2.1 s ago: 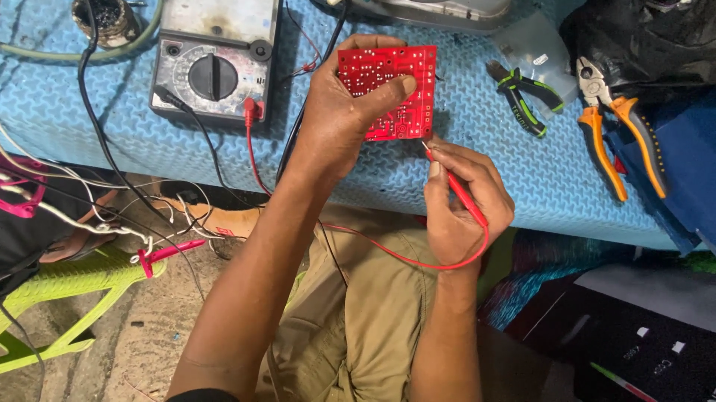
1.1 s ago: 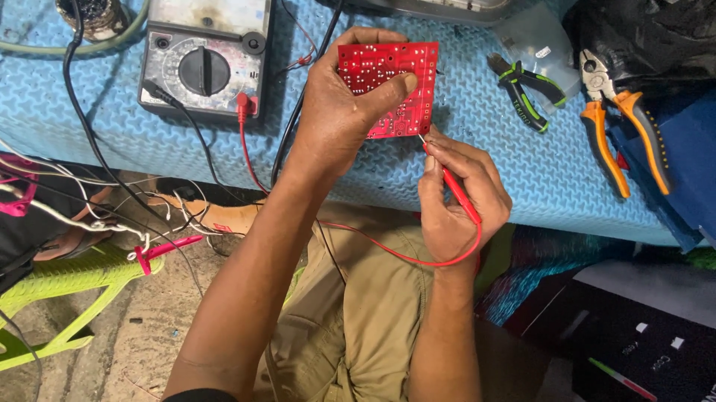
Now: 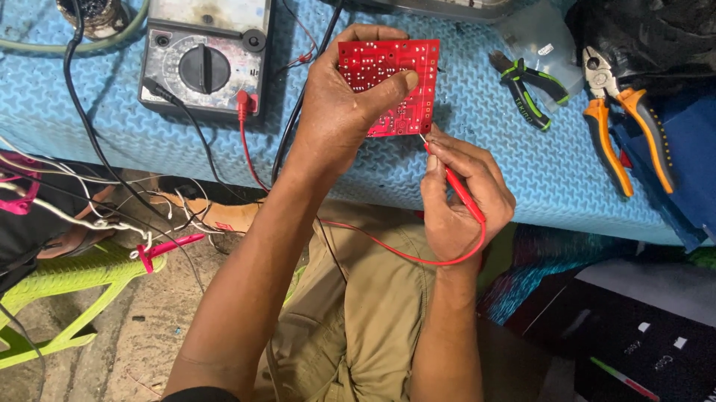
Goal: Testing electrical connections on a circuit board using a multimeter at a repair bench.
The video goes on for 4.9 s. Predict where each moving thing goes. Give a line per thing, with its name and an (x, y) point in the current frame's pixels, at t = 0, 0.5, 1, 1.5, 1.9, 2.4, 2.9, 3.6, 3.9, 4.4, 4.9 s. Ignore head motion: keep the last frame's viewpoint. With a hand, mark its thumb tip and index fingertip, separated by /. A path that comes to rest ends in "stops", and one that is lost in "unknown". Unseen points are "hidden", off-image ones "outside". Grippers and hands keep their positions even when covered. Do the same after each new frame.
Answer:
left hand: (411, 75)/(398, 44) (413, 79)/(404, 43) (415, 78)/(405, 47) (418, 84)/(410, 46) (418, 82)/(408, 50) (418, 87)/(410, 55) (419, 85)/(409, 50) (419, 83)/(407, 48) (418, 85)/(410, 51) stops

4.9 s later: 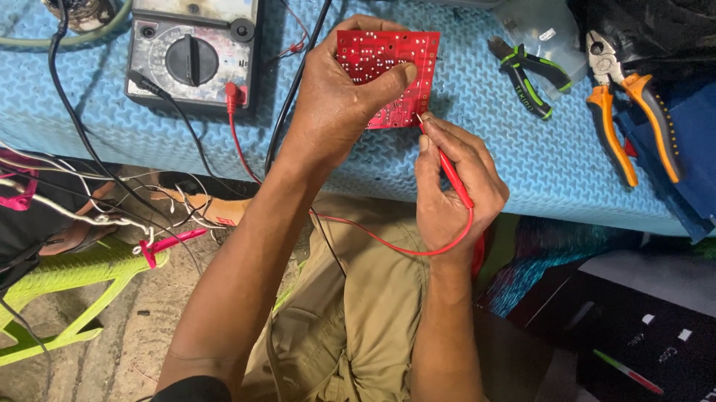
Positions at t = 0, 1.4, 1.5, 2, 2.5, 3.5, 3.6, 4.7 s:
left hand: (410, 69)/(401, 39) (412, 73)/(399, 44) (414, 71)/(400, 44) (410, 73)/(400, 44) (413, 75)/(403, 48) (415, 80)/(408, 57) (414, 79)/(407, 56) (411, 79)/(404, 52)

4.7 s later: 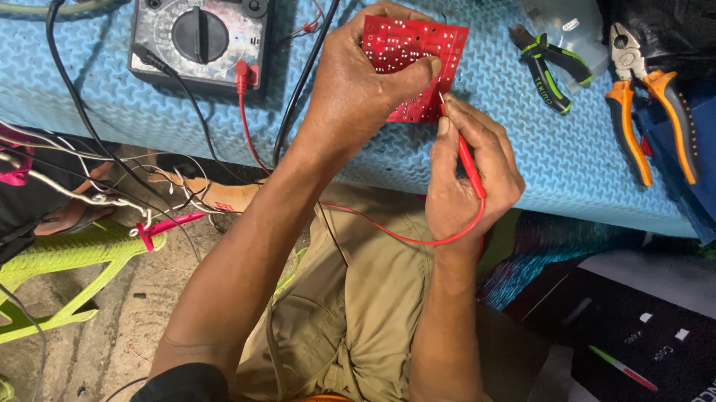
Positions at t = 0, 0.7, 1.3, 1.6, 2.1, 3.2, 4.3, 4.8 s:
red multimeter test probe: (467, 157) (467, 158) (471, 156) (467, 156) (465, 158) (498, 141) (504, 138) (509, 136)
left hand: (435, 64)/(429, 34) (433, 60)/(427, 33) (435, 62)/(427, 37) (430, 66)/(429, 36) (428, 68)/(431, 42) (431, 57)/(417, 26) (430, 54)/(421, 18) (436, 59)/(428, 24)
right hand: (453, 119)/(449, 108) (452, 119)/(450, 107) (455, 120)/(453, 106) (451, 120)/(445, 108) (445, 124)/(436, 113) (474, 108)/(469, 97) (481, 115)/(493, 94) (488, 112)/(492, 87)

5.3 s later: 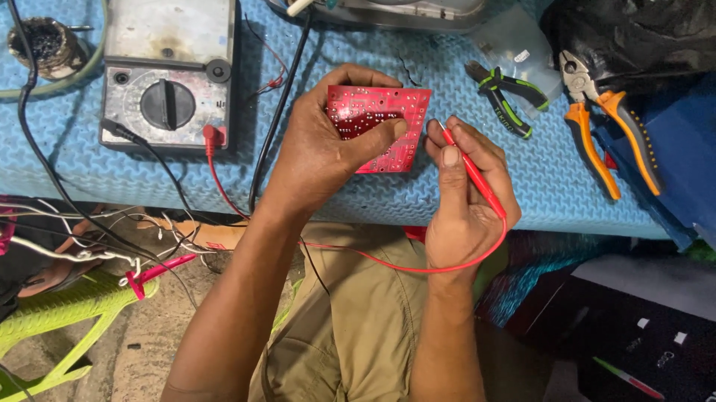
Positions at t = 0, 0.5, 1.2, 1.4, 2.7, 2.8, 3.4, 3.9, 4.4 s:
red multimeter test probe: (473, 173) (472, 168) (468, 163) (465, 163) stops
left hand: (402, 123)/(391, 93) (407, 125)/(399, 99) (415, 119)/(412, 91) (415, 122)/(413, 96) (392, 122)/(412, 105) (397, 120)/(409, 105) (404, 120)/(408, 92) (400, 125)/(416, 109) (403, 124)/(417, 110)
right hand: (452, 153)/(455, 134) (454, 144)/(460, 128) (442, 130)/(449, 114) (442, 131)/(447, 114) (443, 132)/(435, 117) stops

